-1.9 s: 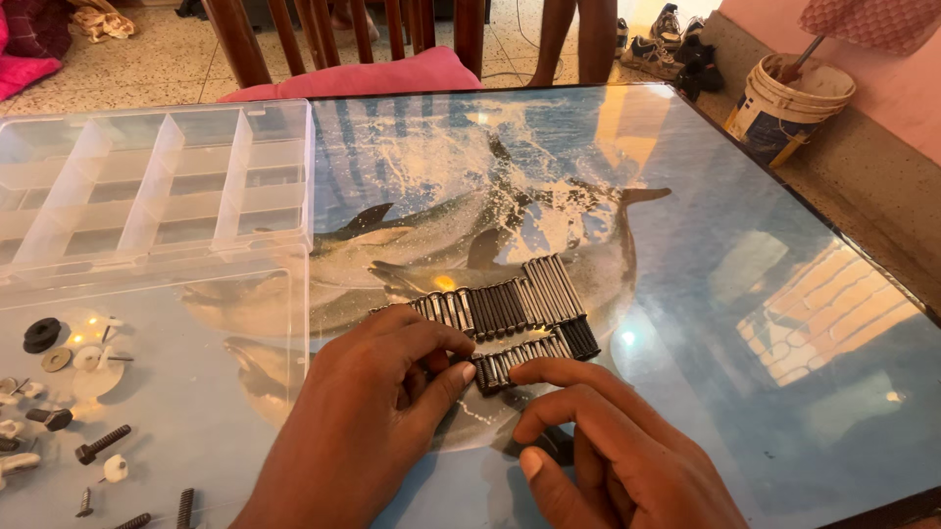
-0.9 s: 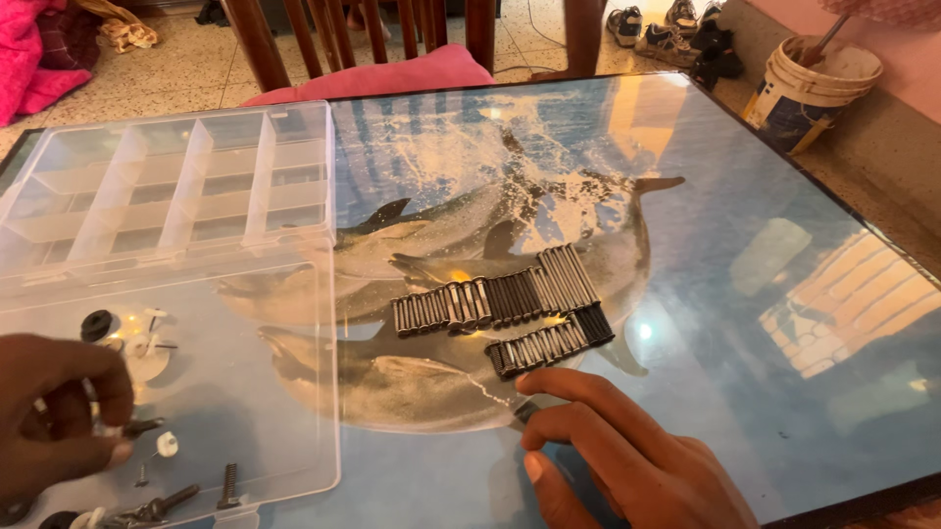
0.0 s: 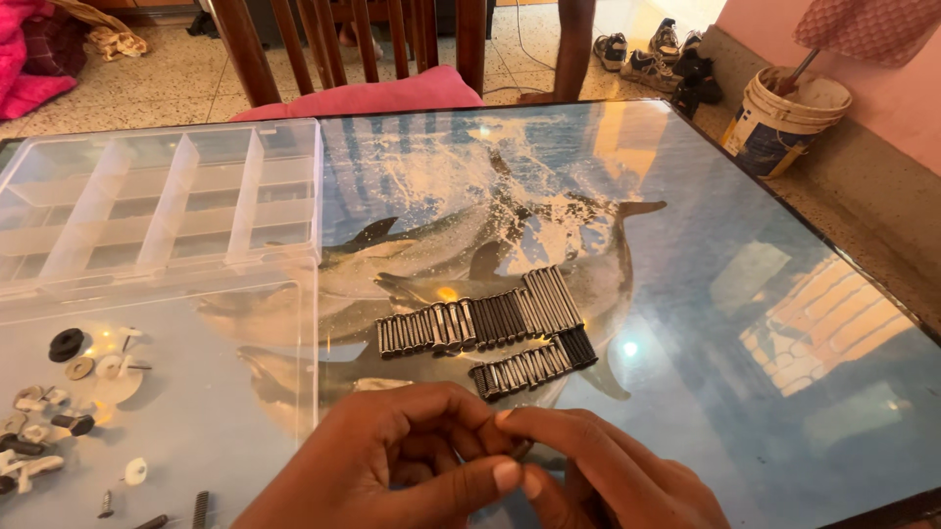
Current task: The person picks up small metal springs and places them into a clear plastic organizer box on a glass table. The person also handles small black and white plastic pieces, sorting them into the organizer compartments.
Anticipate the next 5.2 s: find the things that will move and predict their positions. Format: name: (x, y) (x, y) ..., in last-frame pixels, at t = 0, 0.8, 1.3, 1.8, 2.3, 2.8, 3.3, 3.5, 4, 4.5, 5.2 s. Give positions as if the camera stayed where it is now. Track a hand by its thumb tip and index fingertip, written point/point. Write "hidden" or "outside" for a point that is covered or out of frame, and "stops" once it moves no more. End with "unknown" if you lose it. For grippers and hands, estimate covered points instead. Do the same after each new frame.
dark hex-head bolt: (520, 448) (556, 452) (562, 444) (556, 454) hidden hidden hidden hidden hidden hidden (548, 495)
left hand: (511, 476)/(509, 465) (505, 447)/(510, 458) (535, 465)/(536, 466) (535, 463)/(539, 468) (542, 461)/(540, 463) (555, 491)/(548, 455) (532, 452)/(525, 472) (528, 442)/(511, 504) (531, 441)/(514, 495) (540, 463)/(534, 446) (548, 493)/(541, 442)
right hand: (523, 474)/(523, 424) (552, 452)/(557, 447) (562, 442)/(565, 430) (559, 449)/(561, 440) (566, 438)/(566, 452) (567, 432)/(586, 487) (550, 451)/(556, 474) (549, 465)/(543, 467) (546, 479)/(543, 465) (561, 454)/(559, 476) (566, 449)/(564, 472)

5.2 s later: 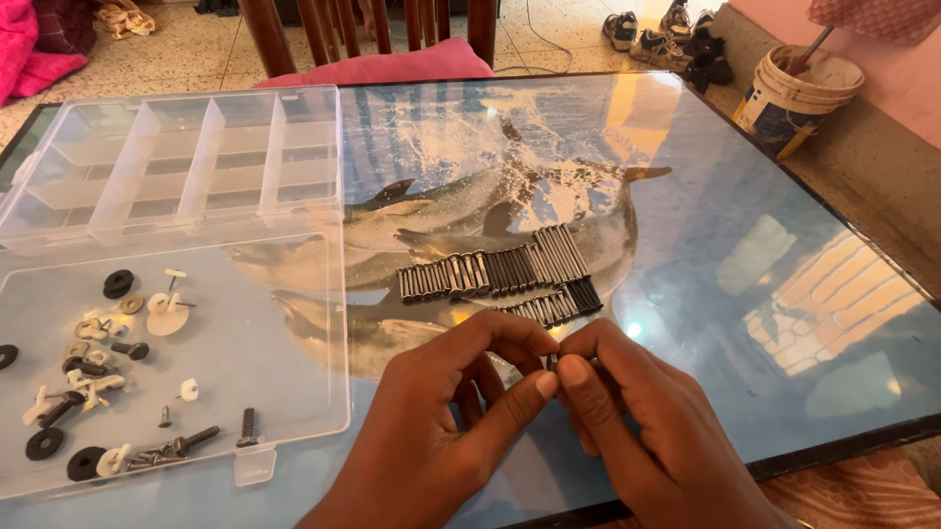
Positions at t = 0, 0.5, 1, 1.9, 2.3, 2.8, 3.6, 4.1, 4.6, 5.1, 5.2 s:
dark hex-head bolt: (553, 361) (555, 380) (560, 377) (544, 378) (557, 385) (483, 321) (485, 328) (488, 325) stops
left hand: (552, 391)/(547, 354) (548, 412)/(550, 379) (551, 409)/(552, 374) (524, 352)/(528, 388) (540, 394)/(534, 384) (476, 349)/(465, 327) (482, 355)/(466, 342) (486, 353)/(470, 341) stops
right hand: (568, 368)/(566, 391) (575, 367)/(563, 414) (584, 365)/(576, 420) (566, 370)/(559, 388) (573, 373)/(567, 399) (600, 339)/(585, 356) (587, 348)/(582, 363) (585, 352)/(580, 367) stops

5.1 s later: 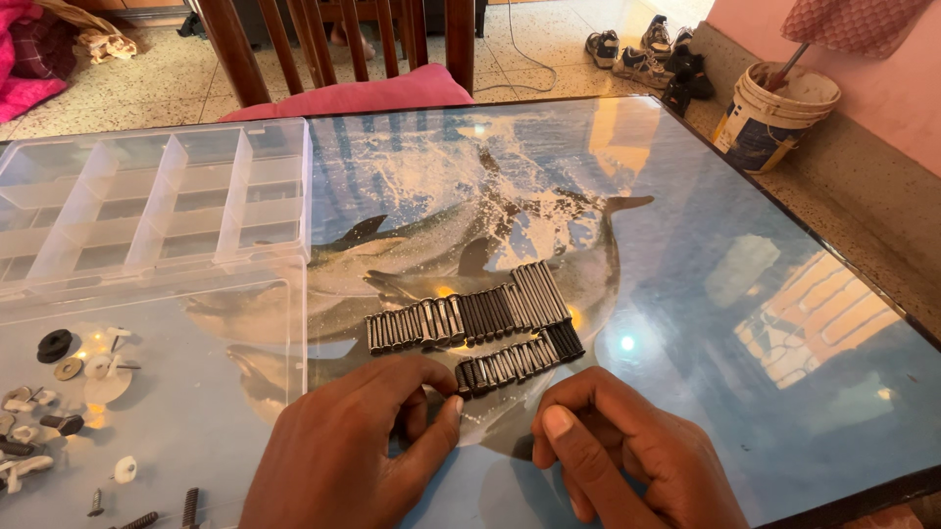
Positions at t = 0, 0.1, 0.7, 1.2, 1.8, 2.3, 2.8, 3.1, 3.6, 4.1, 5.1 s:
dark coarse-threaded bolt: (191, 507) (191, 507) (191, 507) (191, 507) (191, 507) (191, 507) (191, 507) (191, 507) (327, 496) (488, 484) (489, 476)
left hand: (454, 416)/(440, 401) (454, 413)/(443, 399) (455, 414)/(444, 400) (454, 416)/(443, 399) (454, 415)/(441, 397) (455, 418)/(442, 401) (259, 419)/(262, 395) (190, 486)/(126, 503) (213, 439)/(179, 452) (468, 493)/(482, 468) (486, 500)/(482, 466)
right hand: (558, 416)/(555, 429) (559, 418)/(556, 431) (557, 416)/(557, 430) (556, 418)/(556, 431) (557, 418)/(557, 431) (557, 417)/(557, 430) (559, 422)/(560, 434) (558, 422)/(559, 434) (556, 428)/(557, 440) (519, 504)/(534, 452) (522, 499)/(515, 465)

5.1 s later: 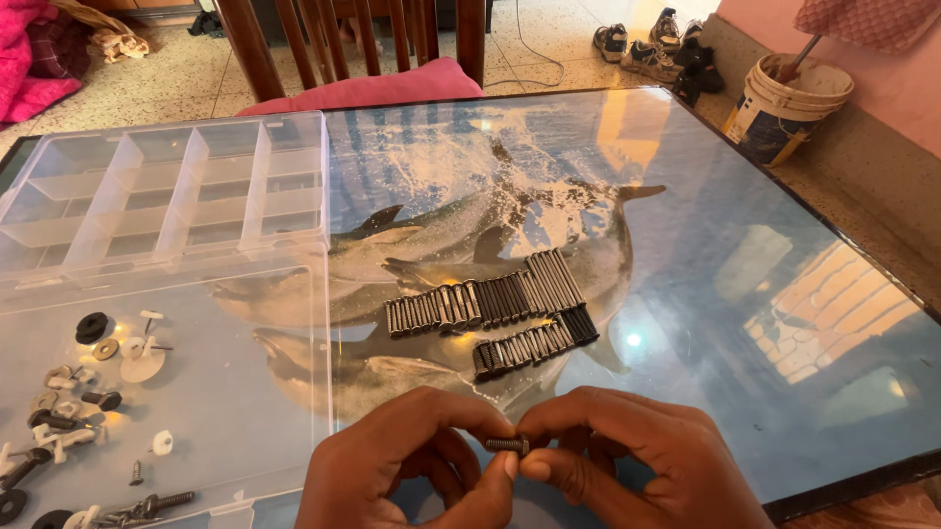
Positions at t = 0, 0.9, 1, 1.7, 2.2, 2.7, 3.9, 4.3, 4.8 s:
dark coarse-threaded bolt: (506, 445) (504, 440) (505, 437) (517, 437) (519, 438) hidden (511, 469) (516, 465) (519, 453)
left hand: (503, 467)/(499, 436) (510, 455)/(502, 428) (511, 453)/(503, 429) (514, 436)/(507, 440) (515, 443)/(512, 434) (521, 445)/(508, 477) (502, 447)/(492, 466) (502, 440)/(482, 488) (512, 462)/(519, 458)
right hand: (538, 467)/(530, 436) (534, 464)/(536, 431) (534, 464)/(533, 416) (532, 470)/(527, 426) (540, 457)/(536, 420) (533, 477)/(525, 437) (523, 497)/(518, 453) (525, 483)/(515, 449) (531, 474)/(531, 443)

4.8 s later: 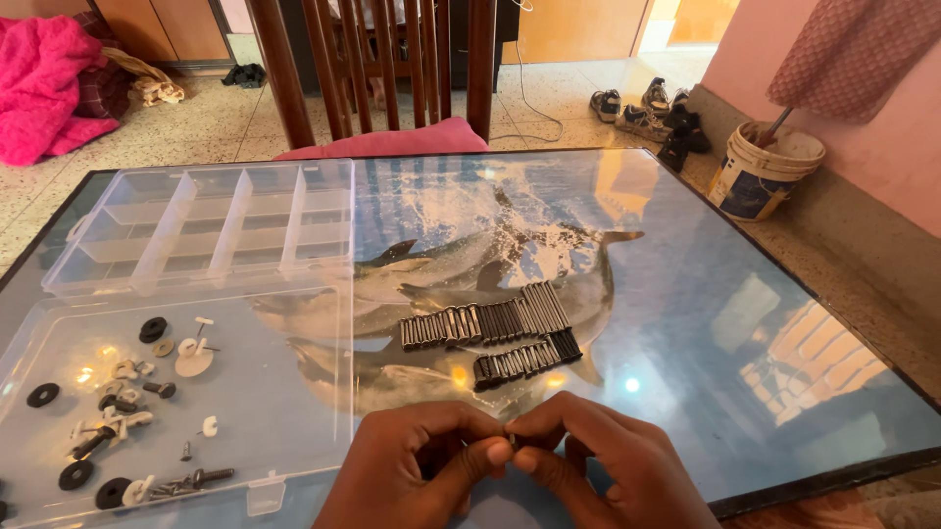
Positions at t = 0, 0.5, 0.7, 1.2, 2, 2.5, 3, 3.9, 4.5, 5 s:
dark coarse-threaded bolt: (510, 439) (509, 433) (511, 434) (509, 422) (497, 405) (509, 436) (517, 438) (531, 442) (458, 353) (472, 372)
left hand: (504, 449)/(510, 449) (500, 444)/(502, 433) (498, 426)/(498, 454) (501, 417)/(504, 445) (492, 419)/(487, 429) (504, 447)/(506, 440) (516, 449)/(508, 464) (529, 472)/(523, 420) (456, 382)/(447, 348) (467, 398)/(462, 361)
right hand: (520, 461)/(521, 437) (517, 453)/(517, 428) (522, 450)/(514, 421) (540, 437)/(516, 418) (585, 451)/(574, 486) (523, 465)/(511, 423) (534, 465)/(525, 434) (551, 438)/(530, 417) (548, 420)/(533, 405) (551, 428)/(543, 412)

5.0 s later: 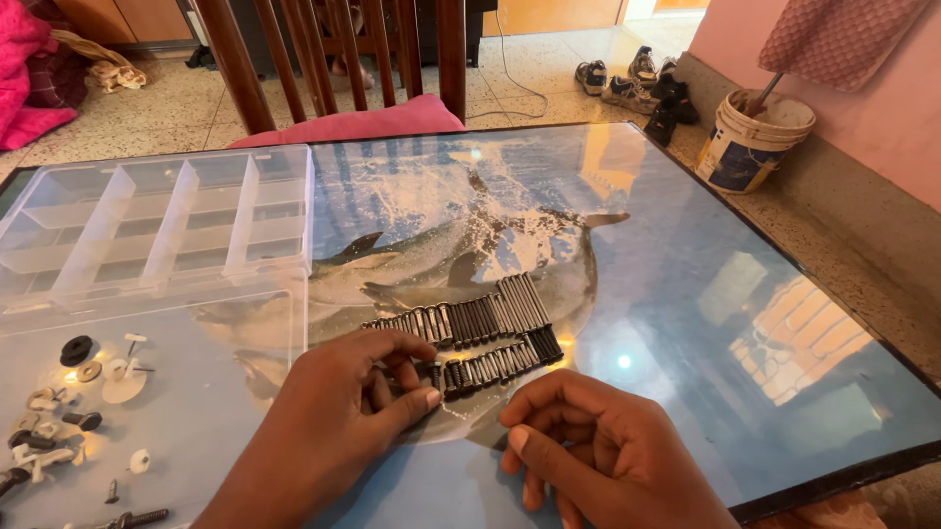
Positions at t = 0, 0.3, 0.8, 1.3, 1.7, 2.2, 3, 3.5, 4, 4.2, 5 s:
left hand: (430, 408)/(426, 365) (423, 389)/(422, 362) (427, 390)/(425, 364) (430, 387)/(428, 366) (428, 389)/(426, 364) (427, 387)/(427, 363) (430, 385)/(423, 355) (436, 381)/(431, 354) (438, 381)/(430, 354) (426, 373)/(426, 347) (140, 519)/(142, 505)
right hand: (522, 441)/(514, 420) (521, 441)/(513, 424) (517, 442)/(512, 428) (518, 442)/(510, 428) (520, 443)/(512, 431) (519, 445)/(511, 430) (522, 447)/(514, 425) (519, 448)/(514, 433) (519, 448)/(511, 432) (522, 450)/(517, 432) (514, 459)/(506, 433)

